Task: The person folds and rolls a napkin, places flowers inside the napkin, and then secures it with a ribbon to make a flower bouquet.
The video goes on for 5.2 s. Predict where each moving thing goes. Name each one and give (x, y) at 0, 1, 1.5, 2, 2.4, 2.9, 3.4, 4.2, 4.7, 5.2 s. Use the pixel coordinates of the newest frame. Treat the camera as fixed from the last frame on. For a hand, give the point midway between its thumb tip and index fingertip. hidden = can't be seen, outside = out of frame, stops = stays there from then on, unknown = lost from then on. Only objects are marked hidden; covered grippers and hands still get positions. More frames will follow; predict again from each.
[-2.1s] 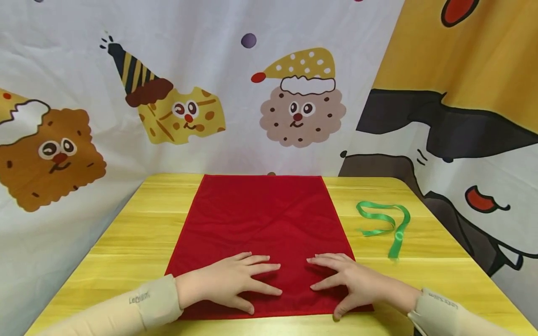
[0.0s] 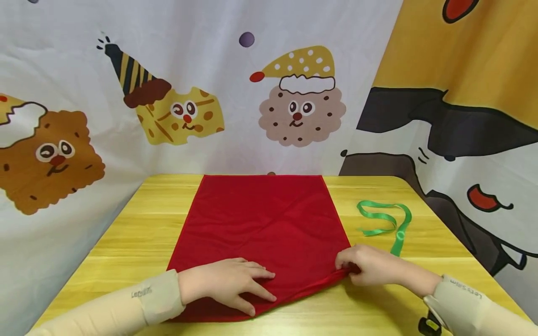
left hand: (266, 309) (268, 317) (267, 318) (264, 311) (262, 306) (259, 297) (253, 287) (247, 275) (246, 270) (244, 266)
right hand: (346, 276) (332, 262) (328, 263) (331, 252) (330, 238) (327, 221) (318, 211) (309, 196) (306, 190) (298, 184)

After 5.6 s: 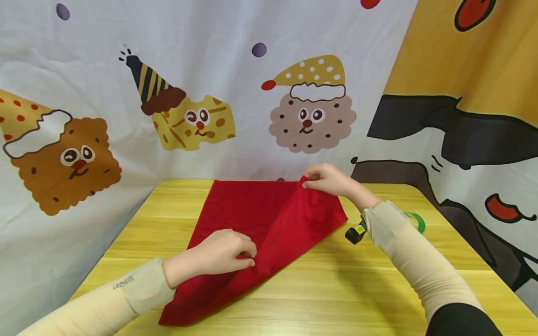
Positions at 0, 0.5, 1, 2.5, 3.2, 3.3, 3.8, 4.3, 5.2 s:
red cloth napkin: (264, 236) (263, 236) (262, 234) (255, 230) (252, 229) (252, 228) (250, 229) (247, 229) (245, 228)
left hand: (252, 267) (251, 265) (247, 259) (233, 245) (226, 240) (225, 240) (223, 240) (220, 239) (216, 236)
right hand: (305, 186) (303, 183) (299, 178) (286, 173) (277, 168) (276, 168) (273, 167) (269, 166) (266, 163)

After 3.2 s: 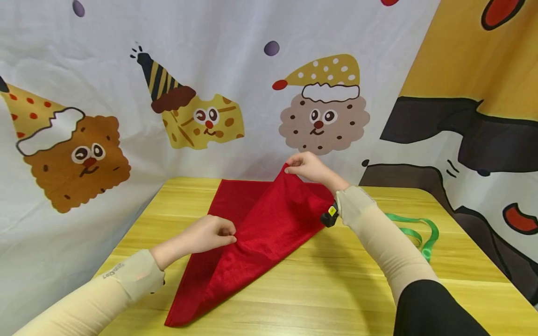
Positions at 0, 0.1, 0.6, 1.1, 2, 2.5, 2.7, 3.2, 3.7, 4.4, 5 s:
red cloth napkin: (261, 231) (260, 231) (259, 231) (256, 231) (254, 230) (253, 230) (252, 229) (250, 228) (247, 228) (244, 227) (241, 226)
left hand: (234, 243) (234, 243) (231, 242) (229, 241) (225, 238) (224, 236) (223, 235) (219, 234) (215, 229) (210, 226) (205, 231)
right hand: (287, 170) (286, 170) (283, 169) (279, 167) (276, 165) (272, 162) (271, 162) (267, 161) (265, 160) (261, 164) (254, 171)

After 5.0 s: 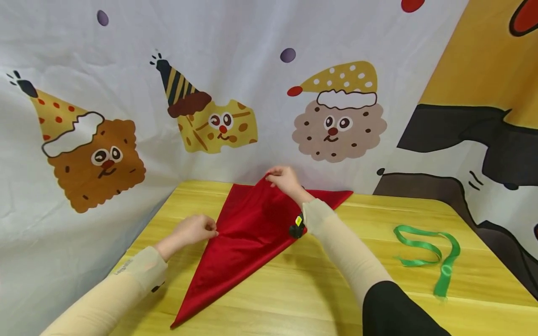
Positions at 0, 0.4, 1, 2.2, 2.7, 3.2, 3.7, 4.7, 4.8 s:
left hand: (216, 236) (213, 236) (210, 235) (212, 234) (212, 237) (215, 276) (196, 304) (193, 309) (193, 309)
right hand: (267, 176) (261, 182) (255, 188) (250, 189) (243, 207) (227, 259) (215, 294) (266, 261) (274, 255)

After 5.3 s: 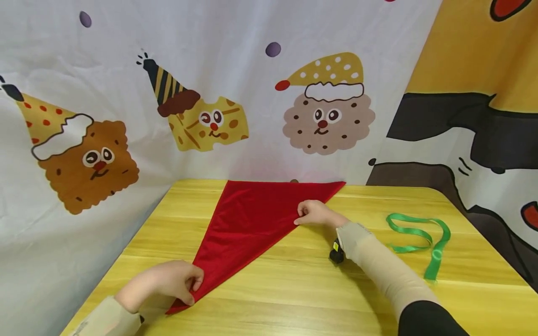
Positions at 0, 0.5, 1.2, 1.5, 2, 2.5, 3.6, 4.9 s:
left hand: (192, 300) (199, 296) (198, 295) (196, 296) (184, 302) (174, 307) (197, 278) (198, 284)
right hand: (300, 221) (326, 201) (337, 192) (334, 191) (269, 233) (202, 298) (204, 285) (203, 291)

